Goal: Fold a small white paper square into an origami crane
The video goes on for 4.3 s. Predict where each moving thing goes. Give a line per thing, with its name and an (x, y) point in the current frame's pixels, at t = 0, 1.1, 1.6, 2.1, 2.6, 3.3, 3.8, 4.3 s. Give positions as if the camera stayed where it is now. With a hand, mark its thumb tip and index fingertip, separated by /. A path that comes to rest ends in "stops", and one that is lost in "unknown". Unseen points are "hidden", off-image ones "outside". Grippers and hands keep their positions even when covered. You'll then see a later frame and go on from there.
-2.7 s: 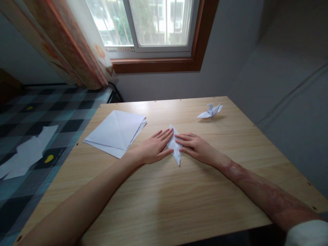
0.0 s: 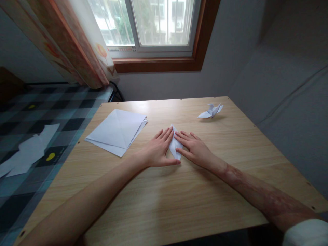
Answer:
left hand: (180, 163)/(177, 131) (180, 167)/(177, 132) (177, 150)/(173, 141) (175, 156)/(179, 151) (178, 149)/(176, 151) (176, 148)/(178, 149) (172, 154)/(179, 152) (172, 153)/(176, 155)
right hand: (177, 149)/(172, 136) (178, 149)/(172, 135) (183, 146)/(179, 142) (187, 148)/(183, 147) (185, 147)/(185, 148) (184, 146)/(184, 146) (184, 147)/(179, 145) (184, 147)/(180, 147)

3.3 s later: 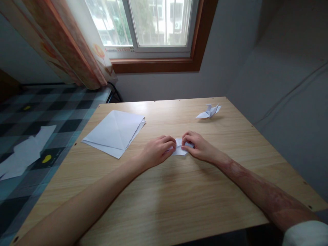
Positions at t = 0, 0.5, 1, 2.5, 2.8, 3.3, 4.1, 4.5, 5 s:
partly folded white origami paper: (179, 147) (178, 148) (178, 148) (180, 148) (180, 147) (175, 146) (174, 153) (177, 151) (173, 147)
left hand: (174, 149)/(176, 150) (171, 156)/(178, 153) (170, 155)/(175, 156) (169, 141)/(170, 138) (173, 136)/(172, 138) (174, 129)/(173, 132) (176, 134)/(175, 140) (178, 135)/(174, 141) (176, 132)/(173, 136)
right hand: (183, 147)/(183, 147) (183, 147)/(178, 146) (183, 148)/(179, 148) (182, 150)/(177, 139) (177, 148)/(176, 137) (177, 136)/(176, 137) (176, 134)/(182, 142) (177, 133)/(183, 140) (174, 138)/(182, 142)

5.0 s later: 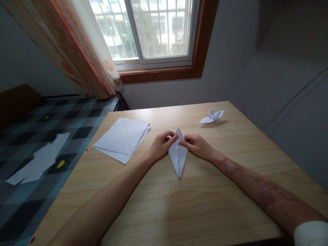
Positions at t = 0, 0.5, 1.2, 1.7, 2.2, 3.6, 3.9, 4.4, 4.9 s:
partly folded white origami paper: (178, 152) (184, 143) (184, 144) (181, 138) (181, 136) (180, 141) (180, 139) (180, 137) (182, 148)
left hand: (180, 137)/(177, 141) (179, 136)/(177, 142) (183, 142)/(180, 135) (179, 136)/(175, 134) (173, 130)/(174, 132) (181, 142)/(179, 140) (182, 141)/(179, 140) (175, 133)/(174, 133) (173, 146)/(179, 147)
right hand: (179, 143)/(187, 147) (185, 133)/(190, 137) (183, 137)/(187, 132) (184, 137)/(186, 130) (184, 135)/(188, 129) (181, 141)/(179, 137) (182, 140)/(181, 138) (188, 133)/(187, 132) (189, 147)/(184, 148)

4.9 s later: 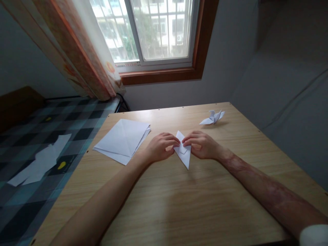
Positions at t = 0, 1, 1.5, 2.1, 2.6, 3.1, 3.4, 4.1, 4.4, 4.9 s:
partly folded white origami paper: (183, 150) (182, 148) (181, 146) (180, 144) stops
left hand: (174, 147)/(180, 148) (178, 145)/(176, 146) (179, 143)/(175, 144) (171, 139)/(173, 134) (173, 141)/(175, 140) (179, 156)/(181, 142) (172, 148)/(178, 146) (179, 153)/(178, 141) (178, 153)/(179, 141) (181, 148)/(176, 144)
right hand: (189, 148)/(184, 149) (184, 151)/(183, 144) (185, 143)/(183, 137) (189, 140)/(185, 140) (187, 142)/(184, 140) (187, 142)/(186, 137) (185, 142)/(186, 136) (187, 139)/(190, 140) (189, 137)/(189, 136) (189, 137)/(187, 137)

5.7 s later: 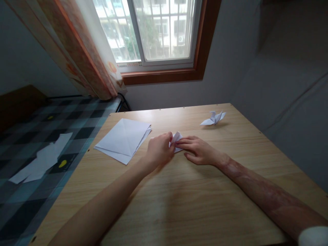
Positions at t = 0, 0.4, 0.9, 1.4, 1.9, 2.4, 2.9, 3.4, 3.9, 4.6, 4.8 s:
partly folded white origami paper: (176, 142) (176, 141) (175, 143) (174, 143) (172, 143) (171, 142) (170, 143) (170, 143) stops
left hand: (173, 143)/(170, 143) (171, 141)/(169, 141) (167, 142)/(167, 141) (164, 138)/(164, 138) (165, 138)/(164, 136) (165, 136)/(163, 135) (161, 138)/(168, 135) (166, 141)/(172, 133) (166, 130)/(166, 132) (155, 129)/(159, 130) (157, 130)/(162, 133)
right hand: (186, 155)/(174, 148) (181, 157)/(173, 148) (179, 160)/(173, 150) (178, 163)/(170, 149) (175, 170)/(166, 152) (175, 170)/(166, 153) (174, 170)/(167, 154) (175, 171)/(166, 155) (175, 171)/(167, 157) (179, 156)/(173, 151) (180, 152)/(177, 148)

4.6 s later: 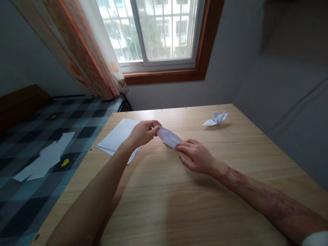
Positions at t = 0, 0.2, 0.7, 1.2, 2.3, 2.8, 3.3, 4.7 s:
partly folded white origami paper: (170, 139) (171, 140) (177, 148) (177, 142) (177, 151) (176, 150) (179, 148) (182, 145)
left hand: (157, 129)/(161, 130) (159, 130)/(163, 133) (172, 139)/(177, 140) (173, 138)/(173, 139) (174, 146)/(171, 149) (168, 146)/(166, 146) (174, 148)/(173, 149) (176, 153)/(177, 155)
right hand: (181, 157)/(175, 152) (182, 153)/(179, 149) (184, 146)/(183, 141) (184, 145)/(190, 150) (184, 153)/(181, 142) (187, 148)/(186, 146) (188, 144)/(185, 142) (184, 149)/(185, 139)

